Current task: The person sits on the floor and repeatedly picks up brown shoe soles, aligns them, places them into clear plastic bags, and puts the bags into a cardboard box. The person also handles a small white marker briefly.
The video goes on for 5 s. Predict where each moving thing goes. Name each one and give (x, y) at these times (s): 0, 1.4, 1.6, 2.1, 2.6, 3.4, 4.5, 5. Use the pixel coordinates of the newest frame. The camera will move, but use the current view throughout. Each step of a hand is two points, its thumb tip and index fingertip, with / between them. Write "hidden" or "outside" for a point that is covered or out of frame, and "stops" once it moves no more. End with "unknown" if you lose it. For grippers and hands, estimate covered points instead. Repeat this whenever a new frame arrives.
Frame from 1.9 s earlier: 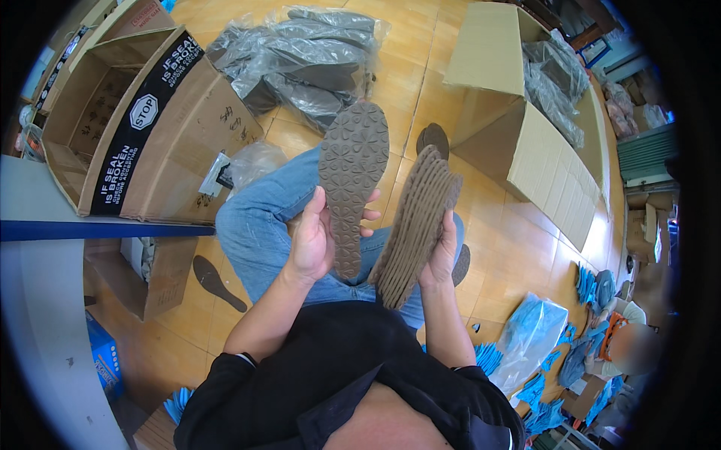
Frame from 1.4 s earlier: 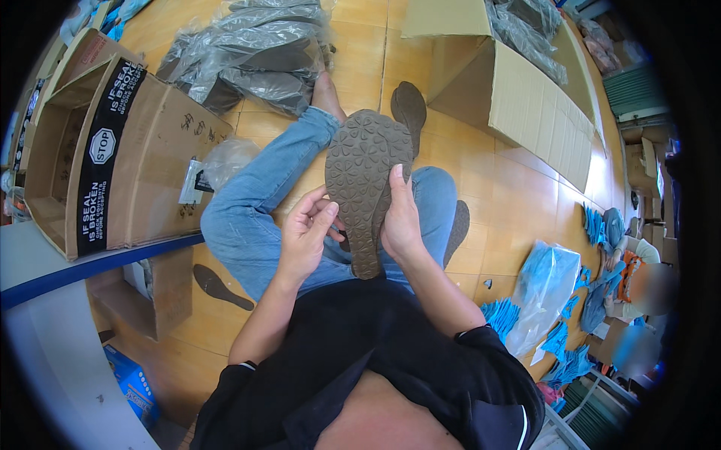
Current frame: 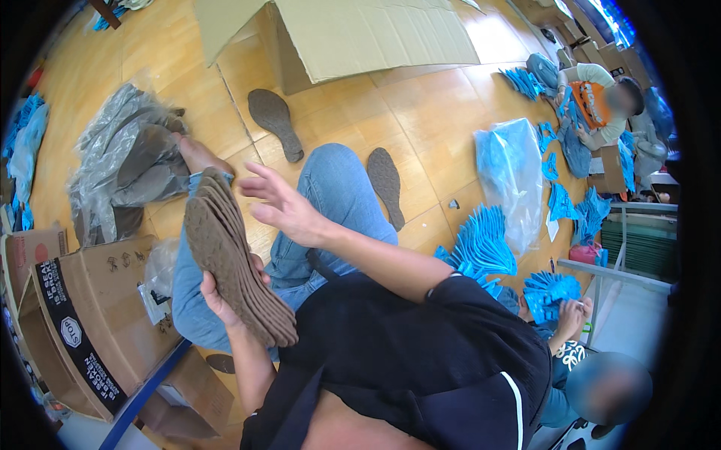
stack of brown shoe soles: (237, 259) (202, 259) (221, 263) (177, 267) (274, 130) (264, 109) stops
single brown shoe sole: (385, 183) (385, 183) (385, 183) (385, 183) (385, 183) (379, 178) (147, 263) (148, 317)
clear plastic bag: (161, 268) (161, 268) (161, 268) (161, 268) (161, 268) (155, 260) (263, 280) (251, 291)
left hand: (199, 273)/(234, 243) (202, 259)/(244, 221) (172, 244)/(197, 213) (219, 242)/(183, 227) (186, 255)/(163, 248) (147, 285)/(144, 285) (221, 250)/(223, 234) (262, 271)/(190, 226)
right hand: (251, 211)/(250, 168) (250, 259)/(223, 212) (283, 269)/(260, 236) (265, 220)/(254, 247) (274, 119)/(287, 102) (385, 189)/(413, 182) (279, 202)/(262, 189) (281, 266)/(251, 234)

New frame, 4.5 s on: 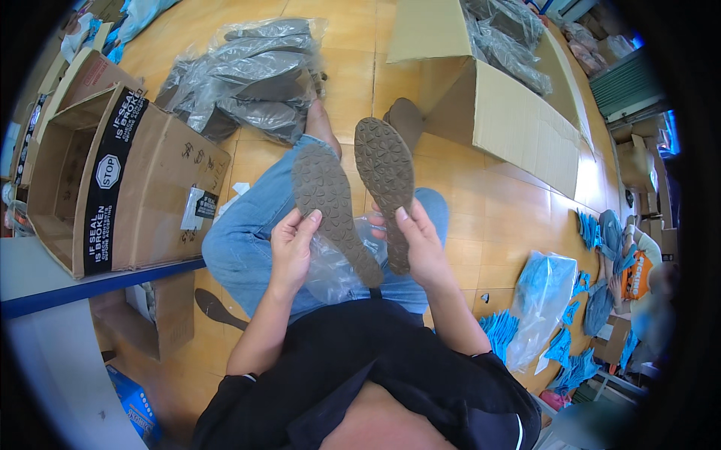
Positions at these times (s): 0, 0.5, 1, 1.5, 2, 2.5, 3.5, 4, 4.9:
stack of brown shoe soles: (408, 119) (408, 119) (408, 119) (408, 119) (408, 119) (408, 119) (408, 119) (400, 138) (406, 155)
stack of brown shoe soles: (391, 119) (391, 119) (391, 119) (391, 119) (391, 119) (391, 119) (391, 119) (388, 139) (381, 151)
single brown shoe sole: (388, 186) (339, 216) (306, 214) (310, 211) (50, 145) hidden hidden hidden hidden
single brown shoe sole: (330, 209) (344, 217) (318, 203) (312, 214) (51, 143) hidden hidden hidden hidden
clear plastic bag: (336, 261) (334, 263) (324, 255) (332, 257) (174, 132) (323, 192) (362, 193) (358, 192) (365, 192)
left hand: (322, 214)/(329, 202) (363, 254)/(318, 176) (262, 192)/(284, 180) (255, 204)/(274, 184) (74, 187)/(88, 147) (219, 138)/(232, 132) (336, 215)/(341, 215) (375, 123)/(370, 135) (343, 117)/(361, 105)
right hand: (398, 211)/(386, 191) (357, 260)/(355, 219) (428, 213)/(374, 204) (386, 238)/(389, 191) (386, 219)/(399, 182) (376, 217)/(369, 193) (396, 181)/(402, 163) (397, 131)/(399, 136) (419, 163)/(398, 159)

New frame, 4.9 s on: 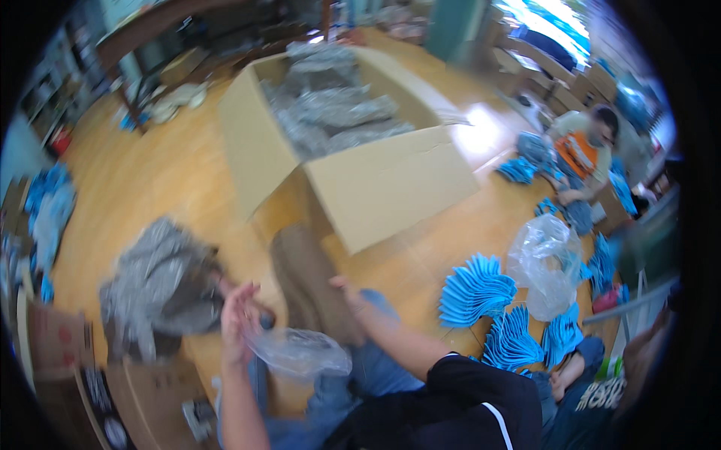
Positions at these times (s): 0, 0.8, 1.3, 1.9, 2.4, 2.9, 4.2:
stack of brown shoe soles: (315, 283) (407, 323) (414, 334) (370, 351) (372, 356) (361, 366) (311, 368)
stack of brown shoe soles: (295, 292) (389, 335) (372, 354) (373, 330) (355, 379) (343, 388) (308, 375)
clear plastic bag: (300, 352) (300, 378) (272, 327) (310, 284) (296, 305) (294, 322) (306, 368)
left hand: (237, 316)/(247, 282) (310, 430)/(303, 420) (236, 294)/(239, 295) (336, 309)/(335, 303) (333, 362)/(330, 349) (336, 386)/(336, 374) (266, 371)/(272, 368)
right hand: (329, 283)/(312, 289) (442, 319)/(402, 306) (454, 339)/(401, 320) (382, 369)/(382, 311) (387, 330)/(350, 342) (377, 338)/(339, 355) (338, 345)/(315, 370)

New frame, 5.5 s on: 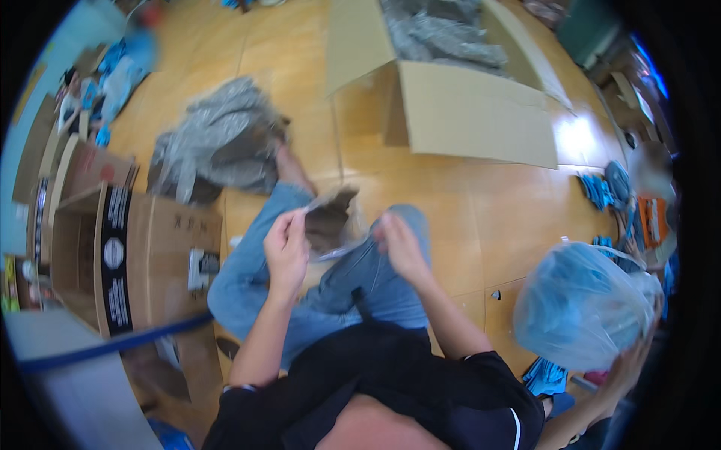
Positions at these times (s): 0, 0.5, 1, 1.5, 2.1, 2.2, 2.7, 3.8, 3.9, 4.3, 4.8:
stack of brown shoe soles: (329, 225) (304, 246) (317, 251) (343, 195) (338, 202) (338, 203) (341, 216) (328, 198) (328, 200) (333, 201) (283, 197)
stack of brown shoe soles: (320, 229) (301, 253) (308, 255) (333, 193) (330, 200) (329, 202) (332, 213) (320, 195) (320, 197) (324, 198) (279, 183)
clear plastic bag: (331, 225) (304, 248) (317, 251) (334, 207) (337, 205) (335, 206) (339, 218) (328, 195) (328, 197) (335, 197) (285, 191)
left hand: (296, 214)/(306, 215) (291, 221)/(292, 209) (351, 282)/(356, 267) (300, 252)/(305, 252) (323, 227)/(304, 217) (323, 218)/(302, 213) (309, 237)/(311, 243) (321, 242)/(303, 217) (316, 242)/(297, 220) (277, 241)/(300, 222) (194, 232)/(218, 204)
right hand: (378, 220)/(374, 220) (302, 218)/(299, 190) (340, 214)/(328, 219) (316, 213)/(316, 203) (351, 203)/(373, 195) (361, 173)/(376, 171) (333, 171)/(337, 175) (356, 191)/(325, 192) (356, 192)/(326, 190) (368, 193)/(344, 184) (339, 219)/(320, 205)

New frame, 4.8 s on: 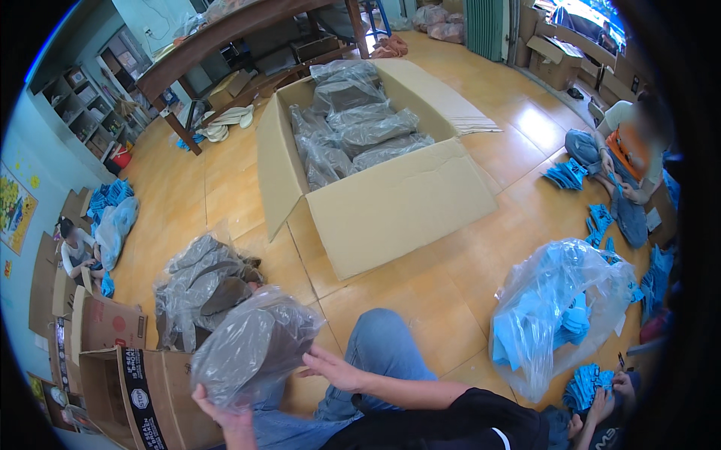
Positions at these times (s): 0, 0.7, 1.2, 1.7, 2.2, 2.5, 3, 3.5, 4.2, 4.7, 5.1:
stack of brown shoe soles: (255, 349) (214, 295) (331, 95) (351, 105) (354, 101) (353, 100) (356, 100) (359, 88) hidden hidden hidden
stack of brown shoe soles: (247, 340) (214, 281) (331, 86) (351, 97) (353, 95) (352, 94) (355, 93) (358, 82) hidden hidden hidden
clear plastic bag: (255, 344) (214, 289) (333, 90) (351, 101) (353, 99) (352, 99) (355, 97) (358, 86) hidden hidden hidden
thick stack of brown shoe soles: hidden hidden hidden hidden hidden hidden hidden hidden (222, 299) (211, 305) (244, 362)
clear plastic bag: hidden hidden hidden hidden hidden hidden hidden hidden (216, 299) (197, 305) (229, 349)
left hand: (196, 385)/(211, 359) (119, 264)/(136, 247) (276, 71)/(290, 75) (324, 97)/(298, 107) (353, 126)/(365, 92) (357, 116)/(368, 86) (369, 114)/(379, 90) (352, 126)/(364, 109) (230, 304)/(233, 310) (177, 286)/(188, 296) (222, 340)/(225, 345)
right hand: (304, 355)/(291, 345) (456, 303)/(468, 291) (457, 319)/(469, 302) unknown

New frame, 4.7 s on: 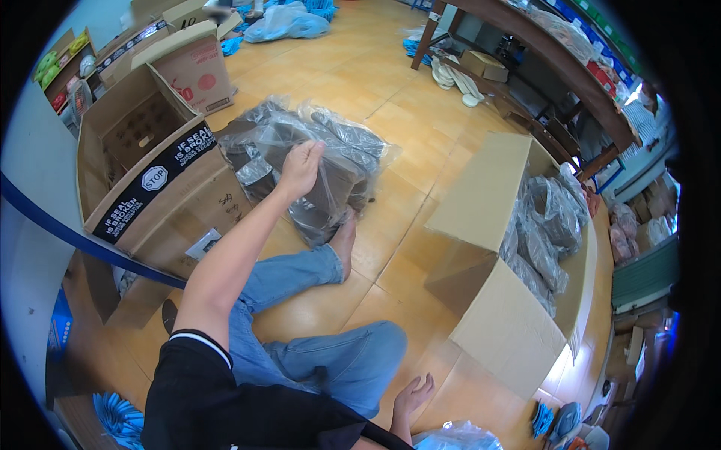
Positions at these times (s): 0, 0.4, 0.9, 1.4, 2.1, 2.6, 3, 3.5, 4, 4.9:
thick stack of brown shoe soles: (323, 193) (310, 292) (335, 342) (316, 333) (302, 321) (289, 320) (325, 350) (395, 398) (470, 412) (446, 388)
clear plastic bag: (315, 180) (320, 270) (338, 345) (320, 337) (307, 328) (291, 324) (339, 355) (304, 193) (236, 267) (262, 261)
left hand: (321, 145)/(316, 161) (322, 256)/(312, 257) (318, 335)/(322, 332) (322, 373)/(325, 361) (322, 375)/(332, 373) (325, 361)/(335, 355) (273, 285)/(274, 270) (239, 168)/(242, 170) (192, 255)/(201, 258) (249, 289)/(252, 269)
right hand: (419, 380)/(430, 376) (388, 346)/(400, 337) (337, 365)/(348, 358) (313, 387)/(317, 378) (299, 345)/(315, 310) (288, 345)/(311, 306) (359, 355)/(343, 341) (430, 421)/(394, 381) (481, 412)/(475, 379) (460, 415)/(446, 366)

